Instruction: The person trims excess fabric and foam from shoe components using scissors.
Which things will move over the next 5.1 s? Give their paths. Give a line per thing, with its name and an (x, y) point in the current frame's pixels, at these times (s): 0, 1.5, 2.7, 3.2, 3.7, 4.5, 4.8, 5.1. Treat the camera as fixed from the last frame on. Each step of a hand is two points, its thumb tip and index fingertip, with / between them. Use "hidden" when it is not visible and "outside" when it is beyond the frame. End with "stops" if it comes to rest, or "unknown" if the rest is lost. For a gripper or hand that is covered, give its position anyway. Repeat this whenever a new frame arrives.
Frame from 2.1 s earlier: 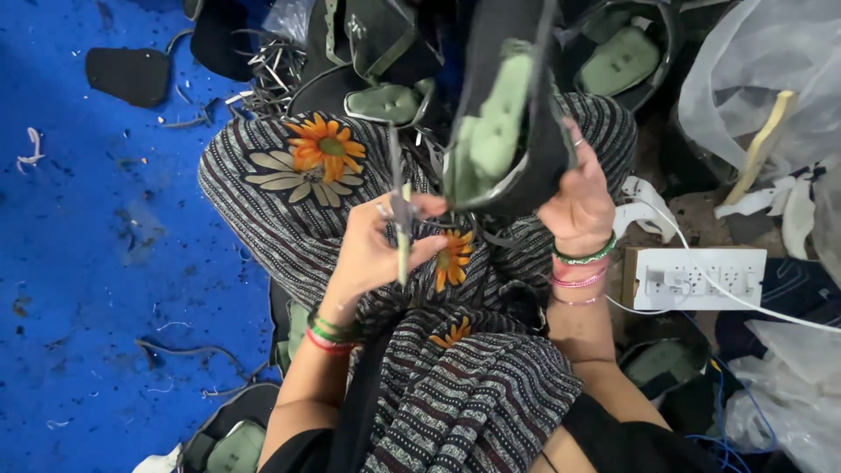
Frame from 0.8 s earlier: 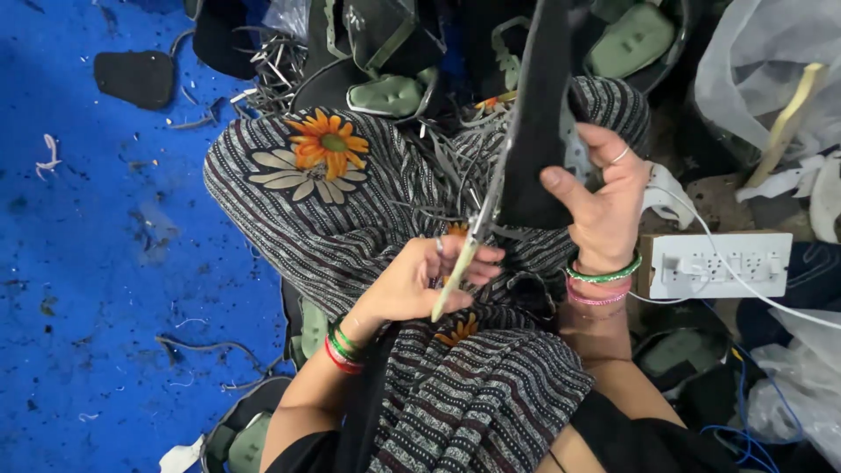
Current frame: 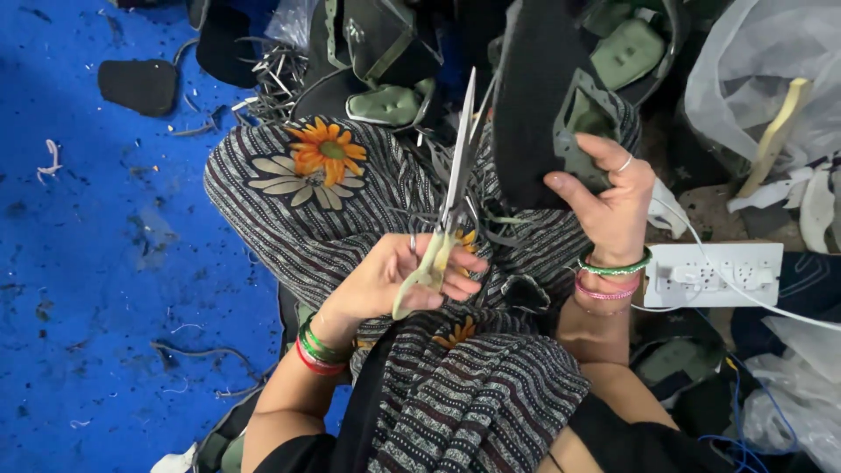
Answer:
large scissors with pale yellow handles: (449, 217) (392, 145) (292, 94) (255, 115) (299, 106) (395, 200) (386, 181) (378, 209)
black shoe upper with green tongue: (549, 112) (594, 115) hidden hidden hidden hidden hidden hidden
black shoe upper with green tongue: (493, 52) (493, 52) (493, 52) (493, 52) outside (441, 142) (437, 177) (440, 145)
left hand: (444, 301)/(471, 259) (436, 212)/(423, 177) (368, 121)/(343, 91) (336, 104)/(340, 97) (388, 115)/(383, 125) (490, 200)/(441, 130) (488, 203)/(464, 188) (480, 216)/(459, 196)
right hand: (547, 179)/(569, 144) (578, 153)/(616, 111) unknown

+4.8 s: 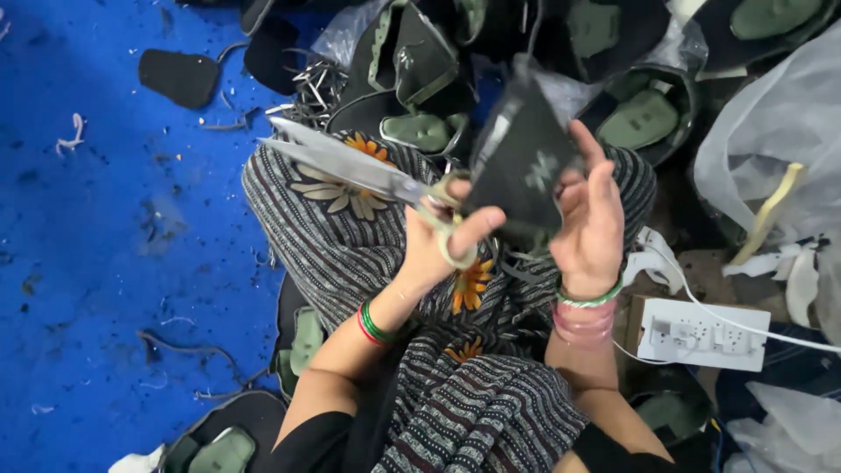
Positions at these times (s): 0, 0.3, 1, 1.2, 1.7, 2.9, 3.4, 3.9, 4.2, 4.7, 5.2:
large scissors with pale yellow handles: (410, 192) (404, 214) (425, 243) (458, 250) (460, 251) (461, 247) (480, 276) (470, 265) (477, 259) (476, 259) (477, 252)
black shoe upper with green tongue: (519, 158) (514, 139) (568, 148) (544, 155) (541, 151) (559, 139) (546, 158) (528, 159) (535, 159) (542, 153) (543, 152)
left hand: (502, 222)/(480, 207) (497, 230)/(478, 211) (407, 265)/(395, 233) (432, 273)/(420, 244) (449, 277)/(419, 265) (461, 283)/(442, 276) (470, 321)/(460, 307) (457, 313)/(438, 295) (466, 299)/(443, 290) (461, 307)/(441, 290) (462, 294)/(436, 292)
right hand: (608, 163)/(572, 127) (541, 215)/(554, 156) (663, 185)/(618, 149) (630, 186)/(597, 152) (621, 189)/(610, 146) (640, 204)/(605, 157) (584, 235)/(594, 164) (565, 229)/(560, 185) (562, 236)/(568, 189) (557, 242)/(578, 182) (565, 222)/(582, 170)

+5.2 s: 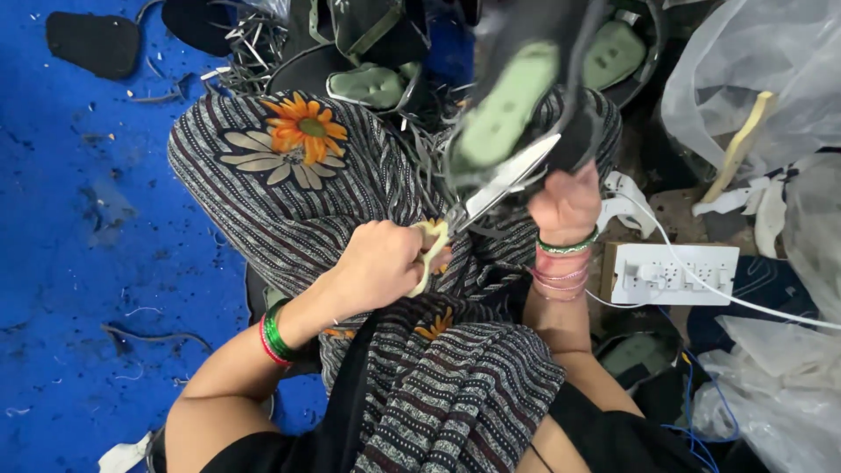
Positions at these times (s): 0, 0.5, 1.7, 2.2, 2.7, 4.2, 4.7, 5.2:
large scissors with pale yellow handles: (459, 217) (453, 247) (432, 226) (456, 241) (444, 235) (397, 179) (409, 181) (449, 216)
black shoe upper with green tongue: (523, 102) (527, 110) (542, 117) (532, 144) (517, 143) (570, 94) (463, 115) (574, 85)
left hand: (446, 263)/(419, 262) (427, 293)/(417, 270) (443, 286)/(440, 275) (468, 291)/(463, 291) (453, 289)/(457, 288) (420, 246)/(418, 256) (463, 194)/(459, 166) (465, 284)/(472, 277)
right hand: (552, 176)/(569, 117) (595, 175)/(572, 161) (560, 181)/(560, 121) (525, 229)/(532, 168) (510, 227)/(519, 184) (568, 172)/(564, 150) (521, 159)/(521, 140) (581, 113)/(624, 68)

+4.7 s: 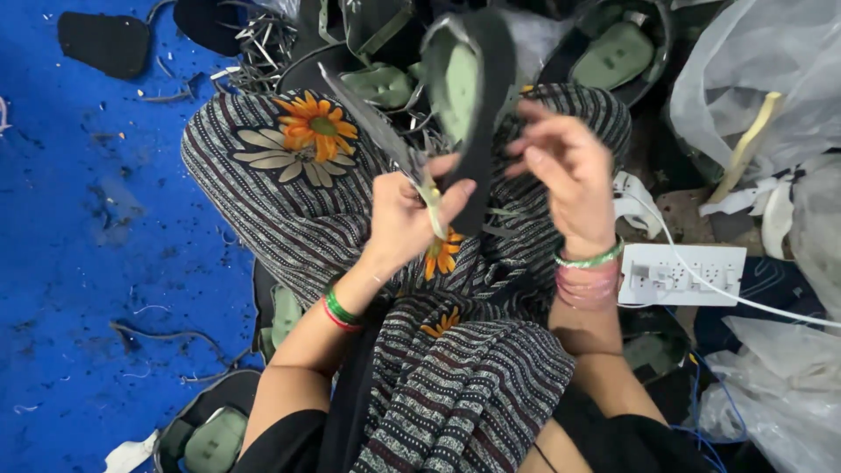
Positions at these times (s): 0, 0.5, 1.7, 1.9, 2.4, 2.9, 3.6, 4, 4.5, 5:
large scissors with pale yellow handles: (414, 173) (454, 209) (470, 231) (462, 223) (439, 197) (327, 129) (391, 141) (417, 173) (428, 195) (453, 197)
black shoe upper with green tongue: (469, 105) (586, 73) (546, 104) (552, 91) (562, 83) (468, 129) (507, 96) (518, 89) (533, 94) (511, 104)
left hand: (469, 187)/(466, 158) (470, 278)/(478, 271) (463, 295)/(480, 283) (459, 288)/(468, 284) (457, 256)/(466, 262) (416, 169)/(382, 196) (375, 174)/(350, 152) (372, 190)/(375, 151) (379, 212)/(385, 175) (402, 216)/(412, 188)
right hand: (529, 151)/(530, 131) (592, 102)/(639, 54) (511, 175)/(555, 133) (508, 168)/(551, 135) (506, 166)/(548, 136) (559, 132)/(531, 119) (588, 118)/(590, 66) (614, 126)/(615, 73) (638, 141)/(639, 83) (626, 150)/(614, 102)

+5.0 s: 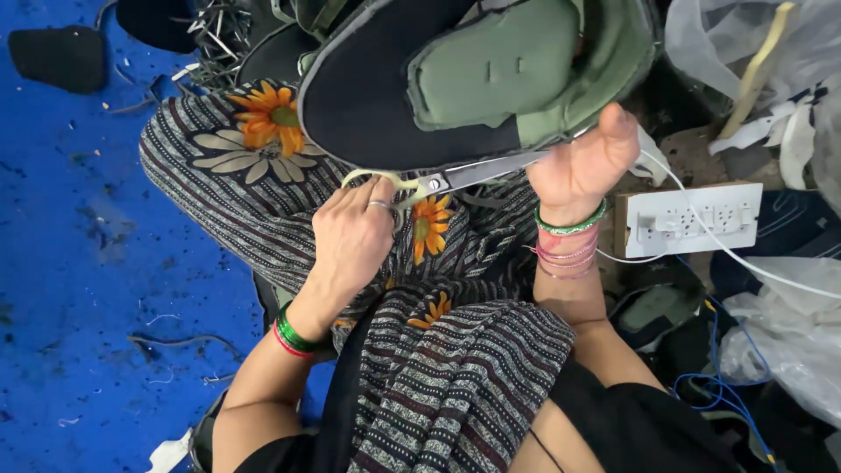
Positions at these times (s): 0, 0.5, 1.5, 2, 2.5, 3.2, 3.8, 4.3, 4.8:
large scissors with pale yellow handles: (434, 184) (445, 172) (446, 187) (450, 188) (458, 185) (452, 178) (336, 119) (335, 82) (259, 71)
black shoe upper with green tongue: (480, 76) (458, 72) (511, 70) (520, 67) (504, 71) (512, 63) (539, 132) (460, 84) hidden
left hand: (382, 210)/(388, 180) (398, 208)/(399, 174) (422, 250)/(426, 210) (432, 252)/(435, 224) (428, 250)/(428, 206) (425, 236)/(428, 202) (402, 193)/(371, 149) (385, 123)/(355, 117) (337, 86)/(248, 31)
right hand: (612, 114)/(595, 60) (581, 114)/(573, 49) (525, 142)/(555, 70) (503, 145)/(522, 102) (536, 144)/(564, 78) (507, 153)/(532, 90) (589, 91)/(578, 46) (508, 80)/(502, 20) unknown

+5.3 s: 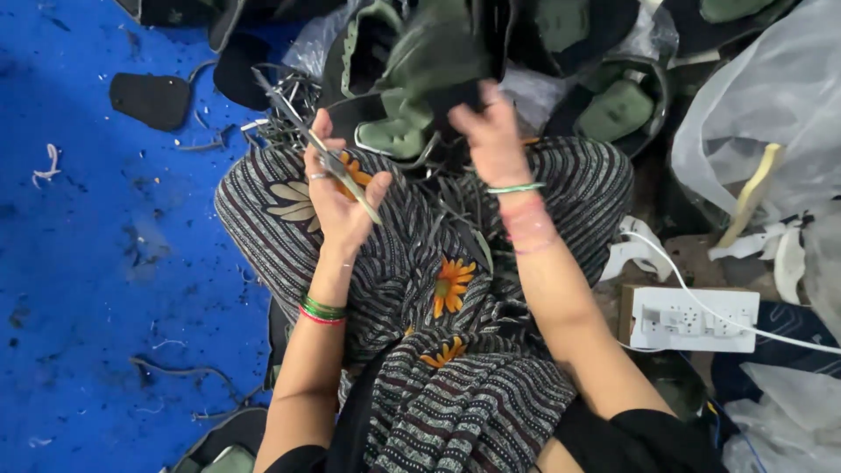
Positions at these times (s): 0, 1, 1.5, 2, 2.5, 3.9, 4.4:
large scissors with pale yellow handles: (328, 160) (336, 193) (308, 213) (387, 265) (379, 243) (374, 213) (413, 214)
black shoe upper with green tongue and heel strip: (427, 66) (425, 163) (591, 189) (512, 178) (475, 173) (551, 155) (575, 150)
left hand: (390, 178)/(341, 136) (426, 262)/(426, 187) (390, 252)/(388, 224) (479, 241)/(468, 232) (469, 229)/(455, 219) (433, 233)/(428, 225) (388, 211)/(380, 183)
right hand: (449, 118)/(455, 94) (488, 257)/(499, 226) (603, 263)/(592, 242) (578, 226)/(566, 194) (575, 188)/(569, 161) (620, 165)/(598, 135) (663, 171)/(627, 131)

